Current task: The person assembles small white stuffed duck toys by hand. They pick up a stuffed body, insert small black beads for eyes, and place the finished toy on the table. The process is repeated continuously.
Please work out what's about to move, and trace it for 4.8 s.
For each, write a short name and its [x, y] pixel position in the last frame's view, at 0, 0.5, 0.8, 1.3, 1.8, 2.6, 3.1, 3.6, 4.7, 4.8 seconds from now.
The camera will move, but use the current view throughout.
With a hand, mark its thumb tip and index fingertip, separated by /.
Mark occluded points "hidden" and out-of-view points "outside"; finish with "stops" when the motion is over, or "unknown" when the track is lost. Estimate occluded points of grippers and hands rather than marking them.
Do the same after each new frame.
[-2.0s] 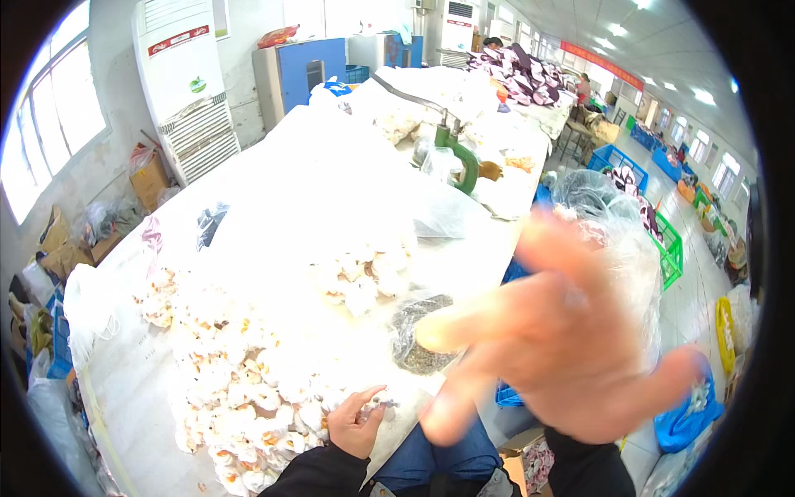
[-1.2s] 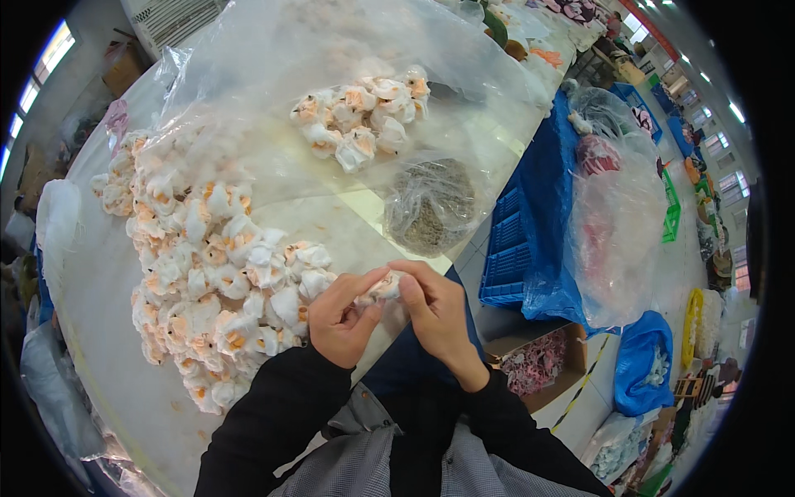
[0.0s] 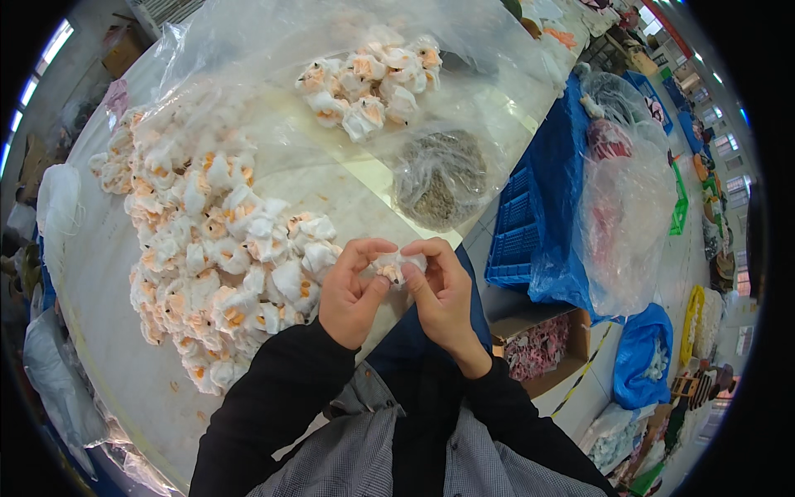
white and orange plush duck toy: [396, 266] [402, 266] [394, 261] [398, 269] [397, 290] [385, 275] stops
left hand: [385, 280]/[388, 246] [383, 283]/[400, 266] [383, 278]/[400, 257] [390, 284]/[401, 258] [411, 295]/[409, 284] [390, 269]/[387, 266] stops
right hand: [404, 268]/[405, 250] [406, 262]/[414, 243] [401, 282]/[407, 267] [410, 279]/[415, 271] [416, 282]/[421, 279] [442, 189]/[441, 182] [439, 186]/[444, 184] [400, 264]/[399, 262] [399, 278]/[403, 271] [398, 269]/[401, 261]

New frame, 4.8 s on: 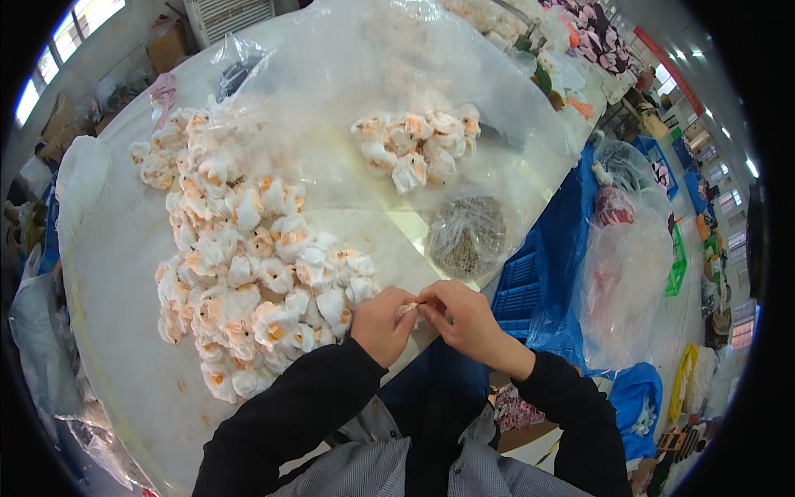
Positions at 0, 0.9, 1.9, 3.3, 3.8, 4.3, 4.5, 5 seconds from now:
white and orange plush duck toy: hidden [317, 266] [425, 261] [479, 291] [510, 304] [443, 288] [425, 270] [430, 279]
left hand: [413, 311]/[414, 303] [420, 316]/[424, 308] [410, 300]/[406, 267] [467, 302]/[467, 281] [498, 303]/[497, 281] [453, 298]/[435, 267] [427, 290]/[413, 251] [424, 314]/[417, 284]
right hand: [423, 309]/[427, 302] [315, 262]/[335, 244] [432, 274]/[438, 269] [499, 300]/[490, 293] [517, 301]/[514, 298] [451, 270]/[449, 270] [427, 257]/[430, 254] [431, 276]/[440, 272]

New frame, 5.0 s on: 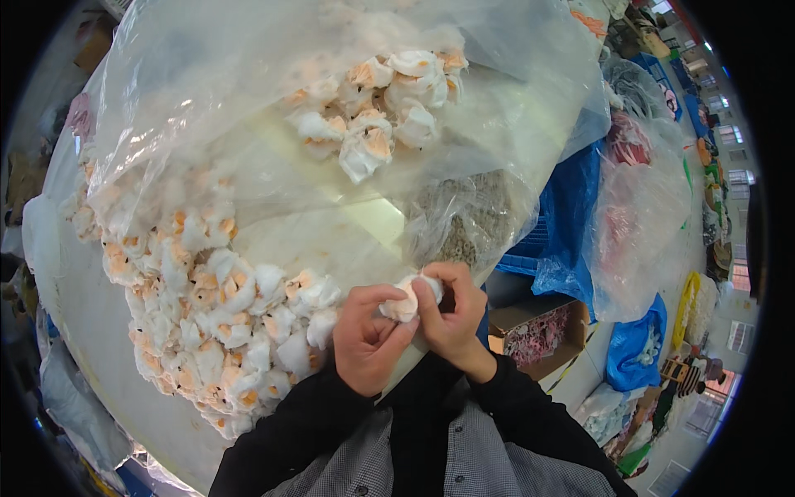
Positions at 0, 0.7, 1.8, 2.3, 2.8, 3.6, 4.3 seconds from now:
white and orange plush duck toy: [409, 298] [407, 297] [417, 294] [409, 303] [401, 293] [389, 282] [404, 291]
left hand: [408, 326]/[395, 294] [409, 320]/[403, 298] [410, 314]/[399, 284] [393, 319]/[395, 289] [386, 311]/[399, 302] [389, 305]/[397, 285] [407, 323]/[418, 297]
right hand: [412, 280]/[423, 272] [409, 275]/[416, 268] [420, 267]/[427, 265] [417, 275]/[422, 272] [502, 320]/[475, 314] [442, 308]/[447, 324] [419, 319]/[426, 311]

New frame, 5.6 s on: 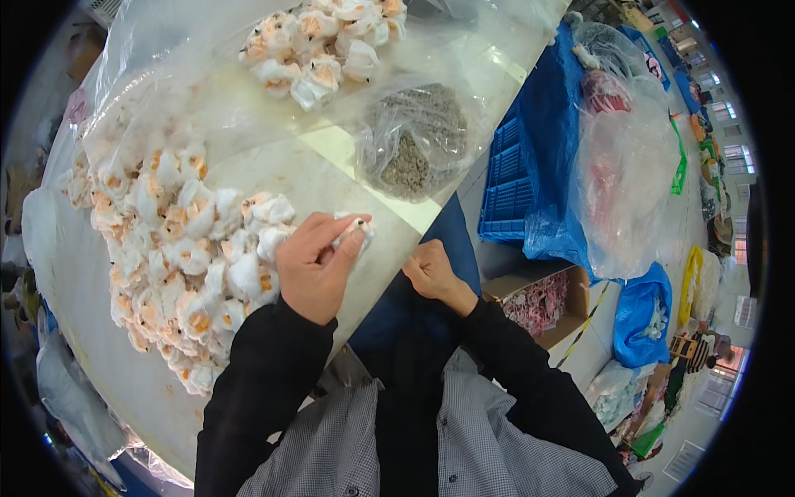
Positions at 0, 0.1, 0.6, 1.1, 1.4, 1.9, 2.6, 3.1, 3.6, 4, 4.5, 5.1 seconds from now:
white and orange plush duck toy: [355, 232] [354, 230] [356, 233] [354, 244] [351, 246] [348, 246] [348, 252] [351, 253] [355, 257] [353, 253] [353, 243] [350, 247]
left hand: [357, 234]/[363, 220] [357, 235]/[363, 218] [354, 230]/[363, 223] [359, 238]/[363, 234] [360, 241]/[361, 239] [360, 242]/[358, 240] [359, 248]/[360, 242] [362, 247]/[362, 240] [367, 251]/[368, 240] [365, 248]/[367, 238] [360, 238]/[364, 233] [359, 241]/[360, 233]
right hand: [402, 258]/[418, 273] [402, 259]/[418, 273] [408, 259]/[428, 271] [423, 195]/[428, 196] [402, 158]/[403, 151] [412, 161]/[413, 158] [379, 226]/[377, 234] [376, 239]/[380, 232] [377, 246]/[382, 240] [378, 246]/[378, 236] [402, 164]/[403, 158] [383, 230]/[383, 225]

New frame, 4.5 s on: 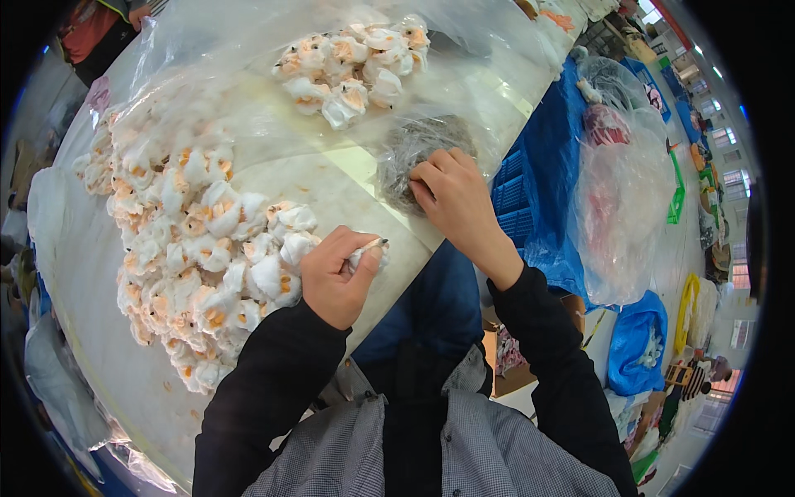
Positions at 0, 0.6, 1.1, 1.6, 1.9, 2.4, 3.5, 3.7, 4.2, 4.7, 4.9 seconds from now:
white and orange plush duck toy: [369, 255] [367, 258] [366, 259] [370, 265] [373, 268] [373, 267] [366, 246] [378, 246] stops
left hand: [376, 250]/[379, 247] [375, 254]/[376, 247] [376, 257]/[377, 251] [382, 263]/[381, 253] [384, 265]/[384, 257] [385, 261]/[387, 252] [377, 261]/[369, 224] [385, 263]/[374, 222] [371, 253]/[363, 223] [371, 255]/[376, 235] [375, 261]/[380, 240]
right hand: [416, 187]/[418, 181] [398, 244]/[400, 239] [399, 251]/[397, 243] [397, 256]/[399, 250] [394, 258]/[401, 254] [392, 256]/[397, 251] [395, 252]/[400, 229] [394, 247]/[394, 228] [396, 242]/[395, 233] [391, 264]/[404, 246] [389, 257]/[397, 247]

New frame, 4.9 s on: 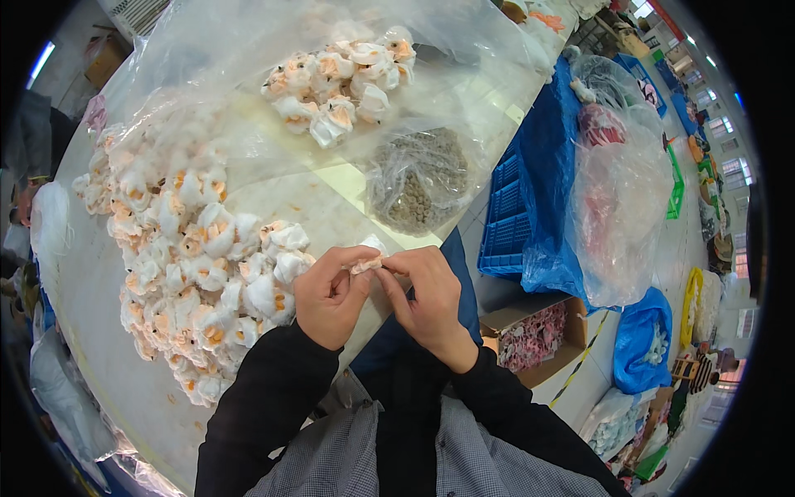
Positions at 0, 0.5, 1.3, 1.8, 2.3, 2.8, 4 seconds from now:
white and orange plush duck toy: [368, 258] [373, 281] [362, 269] [360, 265] [362, 267] [361, 271] [311, 280]
left hand: [368, 276]/[371, 255] [382, 283]/[384, 273] [367, 264]/[368, 257] [367, 265]/[371, 258] [368, 270]/[370, 261] [365, 274]/[368, 263] [331, 281]/[318, 253]
right hand: [381, 272]/[388, 263] [389, 278]/[396, 272] [412, 204]/[417, 202] [381, 259]/[374, 255] [384, 268]/[383, 262] [376, 271]/[379, 263] [332, 275]/[341, 266]

